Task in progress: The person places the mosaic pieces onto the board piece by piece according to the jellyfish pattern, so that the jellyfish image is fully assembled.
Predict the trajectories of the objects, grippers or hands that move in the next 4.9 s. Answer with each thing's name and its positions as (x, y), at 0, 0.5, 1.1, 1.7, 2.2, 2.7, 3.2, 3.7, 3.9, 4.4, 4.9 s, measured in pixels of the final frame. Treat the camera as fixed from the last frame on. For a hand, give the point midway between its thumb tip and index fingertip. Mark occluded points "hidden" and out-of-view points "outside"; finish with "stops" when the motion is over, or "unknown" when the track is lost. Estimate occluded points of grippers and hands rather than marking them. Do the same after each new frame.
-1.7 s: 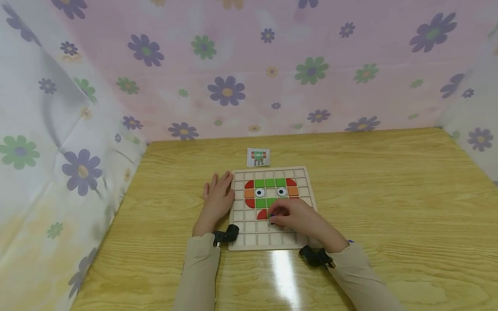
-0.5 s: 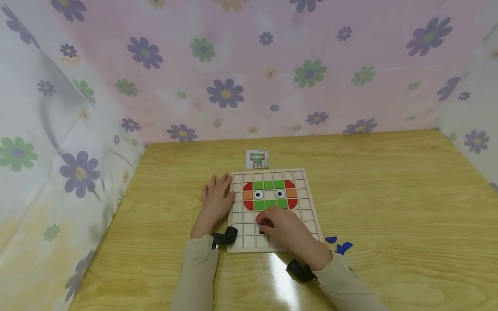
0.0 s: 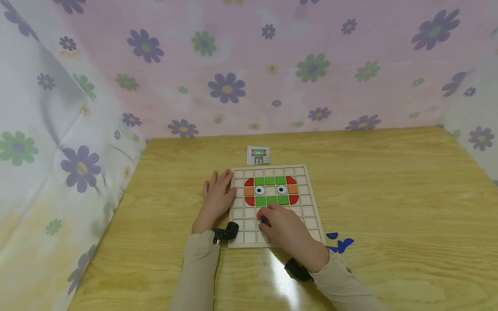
right hand: (263, 224) (266, 225) (264, 228) (264, 227) (264, 222) (284, 221) (302, 218) (315, 213) (318, 214) (329, 228) (336, 235)

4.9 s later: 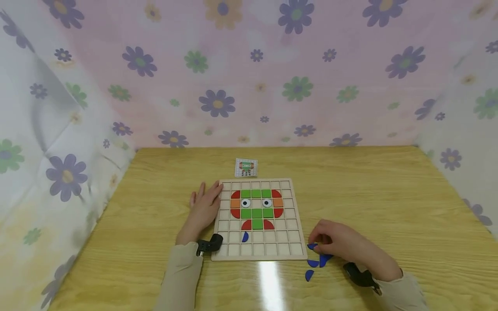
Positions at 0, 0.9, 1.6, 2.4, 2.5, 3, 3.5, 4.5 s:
blue semicircle mosaic piece: (312, 246) (310, 241) (311, 233) (310, 216) (311, 213) (312, 214) (314, 204) (265, 222)
right hand: (316, 247) (314, 243) (312, 236) (315, 215) (317, 213) (316, 212) (321, 201) (270, 220)

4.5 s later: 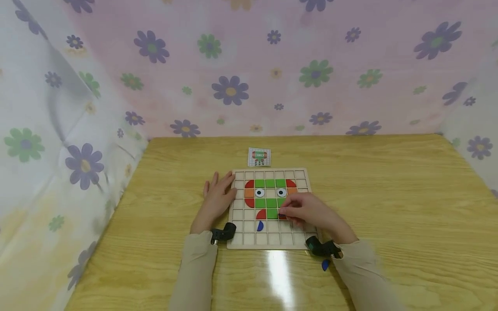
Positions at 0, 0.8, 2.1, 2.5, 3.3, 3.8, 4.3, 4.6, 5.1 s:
blue semicircle mosaic piece: (281, 213) (267, 217) (261, 233) (263, 237) stops
right hand: (285, 212) (270, 220) (266, 232) (267, 236) (264, 237) (264, 240) (264, 240) (263, 234) (280, 229)

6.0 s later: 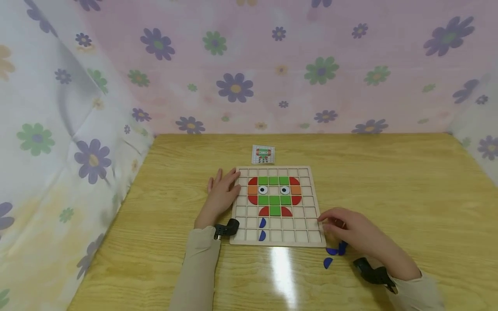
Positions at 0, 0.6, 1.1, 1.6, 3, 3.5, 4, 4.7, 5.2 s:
blue semicircle mosaic piece: (343, 245) (343, 245) (343, 245) (346, 238) (341, 232) (343, 231) (344, 227) stops
right hand: (326, 226) (340, 235) (343, 244) (345, 242) (344, 234) (345, 233) (345, 230) (346, 223) (348, 222)

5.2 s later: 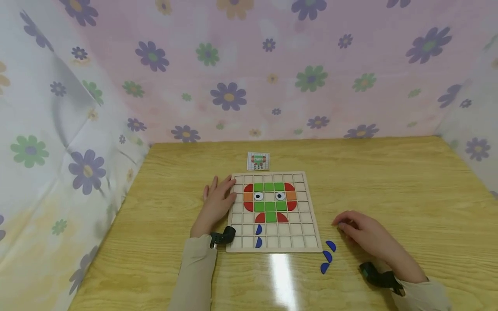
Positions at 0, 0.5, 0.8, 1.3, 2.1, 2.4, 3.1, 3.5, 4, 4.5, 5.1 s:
blue semicircle mosaic piece: (340, 227) (337, 230) (333, 228) (331, 225) (316, 214) (299, 221) (280, 226) (276, 229) (273, 232) stops
right hand: (342, 225) (337, 225) (332, 221) (330, 217) (316, 208) (300, 215) (282, 221) (278, 225) (274, 229) stops

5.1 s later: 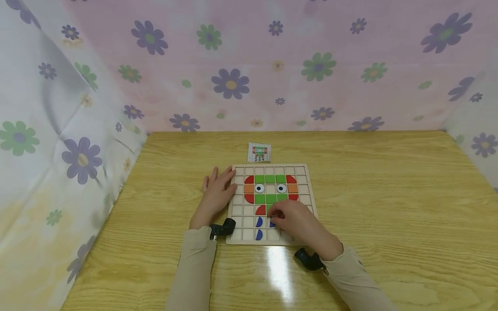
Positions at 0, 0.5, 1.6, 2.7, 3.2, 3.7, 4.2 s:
blue semicircle mosaic piece: (333, 240) (333, 240) (333, 240) (333, 240) (333, 240) (332, 239) (328, 224)
right hand: (274, 220) (276, 218) (275, 227) (322, 219) (335, 226) (334, 239) (330, 228)

